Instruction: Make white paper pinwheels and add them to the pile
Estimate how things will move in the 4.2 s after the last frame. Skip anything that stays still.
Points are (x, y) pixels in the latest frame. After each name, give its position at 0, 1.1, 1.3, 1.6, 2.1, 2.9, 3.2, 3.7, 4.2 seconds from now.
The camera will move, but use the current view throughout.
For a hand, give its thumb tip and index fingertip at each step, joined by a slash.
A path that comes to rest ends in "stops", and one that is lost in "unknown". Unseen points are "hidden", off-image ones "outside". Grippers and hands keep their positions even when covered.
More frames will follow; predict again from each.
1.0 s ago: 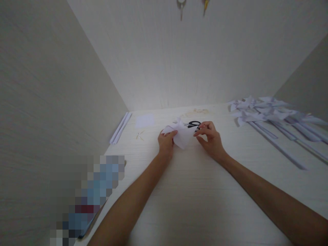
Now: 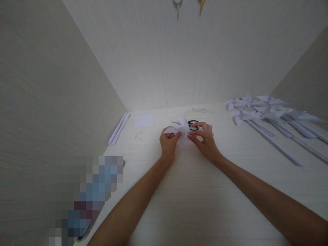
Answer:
white paper pinwheel head: (182, 131) (185, 131) (185, 131) (185, 131) (186, 131) (186, 133) stops
left hand: (182, 132)/(176, 128) (186, 135)/(179, 127) (187, 135)/(179, 128) (187, 135)/(179, 128) (188, 135)/(179, 127) (188, 137)/(180, 128) stops
right hand: (188, 136)/(188, 137) (188, 134)/(189, 137) (189, 134)/(190, 137) (189, 134)/(190, 137) (189, 135)/(190, 138) (189, 136)/(196, 128) stops

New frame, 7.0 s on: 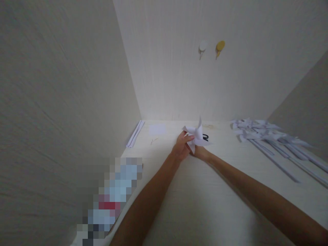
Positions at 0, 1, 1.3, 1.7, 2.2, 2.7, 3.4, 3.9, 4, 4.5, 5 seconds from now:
white paper pinwheel head: (196, 137) (198, 142) (199, 143) stops
left hand: (196, 136)/(194, 129) (198, 143)/(191, 140) (198, 145)/(192, 141) (200, 145)/(192, 142) (201, 145)/(193, 141) (200, 145)/(193, 142) (201, 144)/(192, 140) stops
right hand: (184, 143)/(184, 144) (206, 146)/(205, 147) (206, 146)/(206, 148) stops

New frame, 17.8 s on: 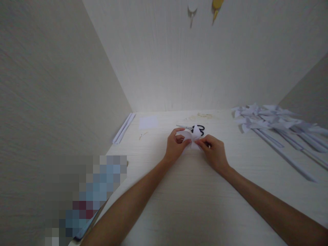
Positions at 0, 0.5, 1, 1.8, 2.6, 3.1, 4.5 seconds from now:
white paper pinwheel head: (192, 139) (191, 138) (190, 138) (185, 134) (186, 137) (188, 139) (193, 148)
left hand: (192, 141)/(185, 131) (192, 140)/(185, 131) (191, 139)/(184, 131) (185, 136)/(175, 127) (179, 138)/(177, 129) (183, 135)/(186, 132) (191, 140)/(195, 141)
right hand: (196, 141)/(198, 145) (196, 139)/(198, 142) (197, 139)/(198, 140) (198, 138)/(200, 137) stops

